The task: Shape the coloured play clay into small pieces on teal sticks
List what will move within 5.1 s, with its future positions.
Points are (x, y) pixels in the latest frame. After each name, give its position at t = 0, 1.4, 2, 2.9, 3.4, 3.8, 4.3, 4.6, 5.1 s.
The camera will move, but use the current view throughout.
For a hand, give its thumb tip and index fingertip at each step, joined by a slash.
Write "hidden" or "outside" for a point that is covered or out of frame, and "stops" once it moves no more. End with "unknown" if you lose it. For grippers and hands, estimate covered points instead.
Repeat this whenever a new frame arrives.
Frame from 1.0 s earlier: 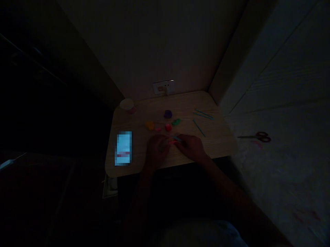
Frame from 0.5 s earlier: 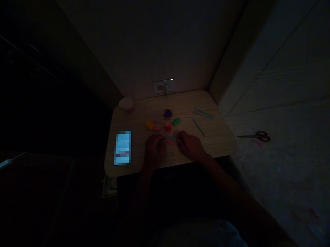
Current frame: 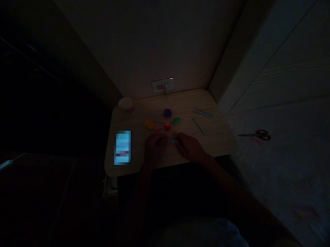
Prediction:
left hand: (166, 138)/(167, 138) (165, 140)/(166, 139) (165, 139)/(166, 139) (167, 144)/(169, 139) (164, 146)/(167, 142) (166, 145)/(166, 144) (168, 154)/(170, 143) stops
right hand: (177, 143)/(175, 141) (178, 143)/(174, 142) (179, 143)/(175, 144) (185, 140)/(181, 139) (186, 141)/(182, 141) (185, 143)/(185, 144) (174, 148)/(175, 149) (171, 148)/(173, 149) (175, 149)/(176, 149)

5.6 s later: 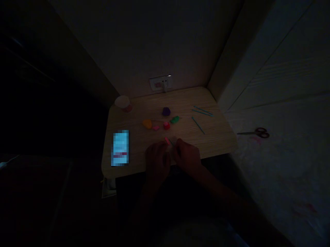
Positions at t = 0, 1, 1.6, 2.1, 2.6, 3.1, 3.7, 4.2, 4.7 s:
left hand: (167, 154)/(169, 145) (170, 139)/(167, 143) (168, 149)/(169, 142) (168, 150)/(169, 142) (167, 150)/(169, 143) (169, 154)/(171, 145) (170, 154)/(171, 143) (169, 157)/(172, 146) (167, 152)/(167, 142)
right hand: (175, 149)/(176, 149) (181, 142)/(182, 143) (173, 144)/(175, 145) (172, 145)/(174, 146) (173, 145)/(174, 146) (173, 147)/(174, 148) (173, 148)/(174, 149) (174, 148)/(175, 149) (176, 146)/(177, 146)

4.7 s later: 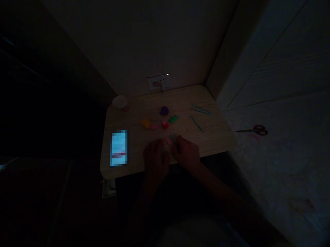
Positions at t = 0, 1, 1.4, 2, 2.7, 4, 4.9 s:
teal plastic clay knife: (172, 139) (169, 140) (177, 136) (183, 131) stops
thin pink clay strip: (167, 141) (168, 142) (168, 141) (176, 134) (180, 134) (177, 134) (177, 133)
left hand: (166, 151)/(165, 141) (167, 148)/(169, 142) (164, 146)/(167, 136) (178, 134)/(176, 135) (179, 133)/(181, 136) (173, 142)/(173, 137) (177, 135)/(179, 133)
right hand: (175, 145)/(176, 145) (170, 144)/(171, 146) (180, 141)/(181, 141) (187, 135)/(188, 137) stops

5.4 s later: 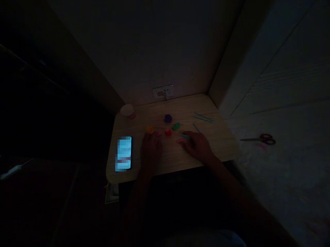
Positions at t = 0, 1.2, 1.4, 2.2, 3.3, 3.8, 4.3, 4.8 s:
teal plastic clay knife: (185, 137) (177, 158) (177, 157) (189, 147) (188, 139) (188, 137) (185, 149) (187, 145)
pink clay lump: (158, 134) (169, 149) (169, 149) hidden (159, 143) stops
small pink clay piece: hidden hidden hidden (183, 144) (176, 143) (173, 147) (178, 150) (178, 148)
left hand: (158, 139)/(159, 133) (174, 151)/(172, 148) (172, 150)/(172, 149) (162, 146)/(164, 144) (177, 145)/(178, 141) (173, 148)/(174, 147) (177, 149)/(177, 158) (174, 148)/(177, 151)
right hand: (184, 141)/(183, 135) (178, 153)/(171, 150) (177, 154)/(172, 150) (186, 146)/(182, 143) (185, 139)/(184, 136) (184, 139)/(180, 136) (176, 152)/(175, 150) (180, 145)/(177, 148)

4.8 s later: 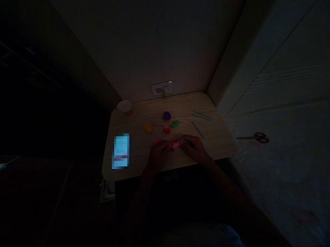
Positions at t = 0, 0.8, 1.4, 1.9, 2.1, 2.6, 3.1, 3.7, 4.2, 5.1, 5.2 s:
teal plastic clay knife: (186, 142) (181, 148) (179, 149) (182, 146) (178, 148) (180, 146) (179, 146) (182, 143) (182, 145) (180, 145) (185, 143)
left hand: (172, 145)/(175, 148) (176, 150)/(177, 145) (174, 148)/(175, 149) (173, 147)/(174, 149) (171, 147)/(173, 151) (175, 149)/(176, 145) (173, 148)/(173, 149) (175, 150)/(174, 150) (176, 151)/(175, 148) (171, 146)/(175, 152) (171, 146)/(176, 150)
right hand: (178, 142)/(175, 145) (174, 150)/(171, 148) (175, 150)/(171, 150) (175, 148)/(172, 146) (174, 150)/(170, 147) (175, 148)/(171, 148) (174, 149)/(171, 149) (175, 146)/(174, 144) (175, 148)/(173, 147) (175, 149)/(173, 147) (177, 145)/(175, 144)

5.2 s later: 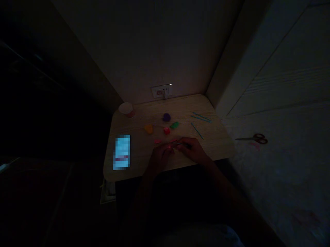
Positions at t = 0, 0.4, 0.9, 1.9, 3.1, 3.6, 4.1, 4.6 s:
teal plastic clay knife: (185, 144) (185, 132) (187, 133) (189, 136) stops
left hand: (171, 147)/(176, 151) (171, 147)/(175, 148) (170, 147)/(174, 153) (170, 148)/(176, 149) (169, 148)/(172, 153) (171, 148)/(170, 150) (175, 152)/(170, 150) (171, 147)/(172, 148)
right hand: (177, 146)/(175, 145) (188, 136)/(185, 133) (190, 138)/(188, 129) (171, 152)/(168, 147) (171, 152)/(171, 152) (172, 151)/(171, 149) (172, 150)/(170, 150) (173, 149)/(173, 148)

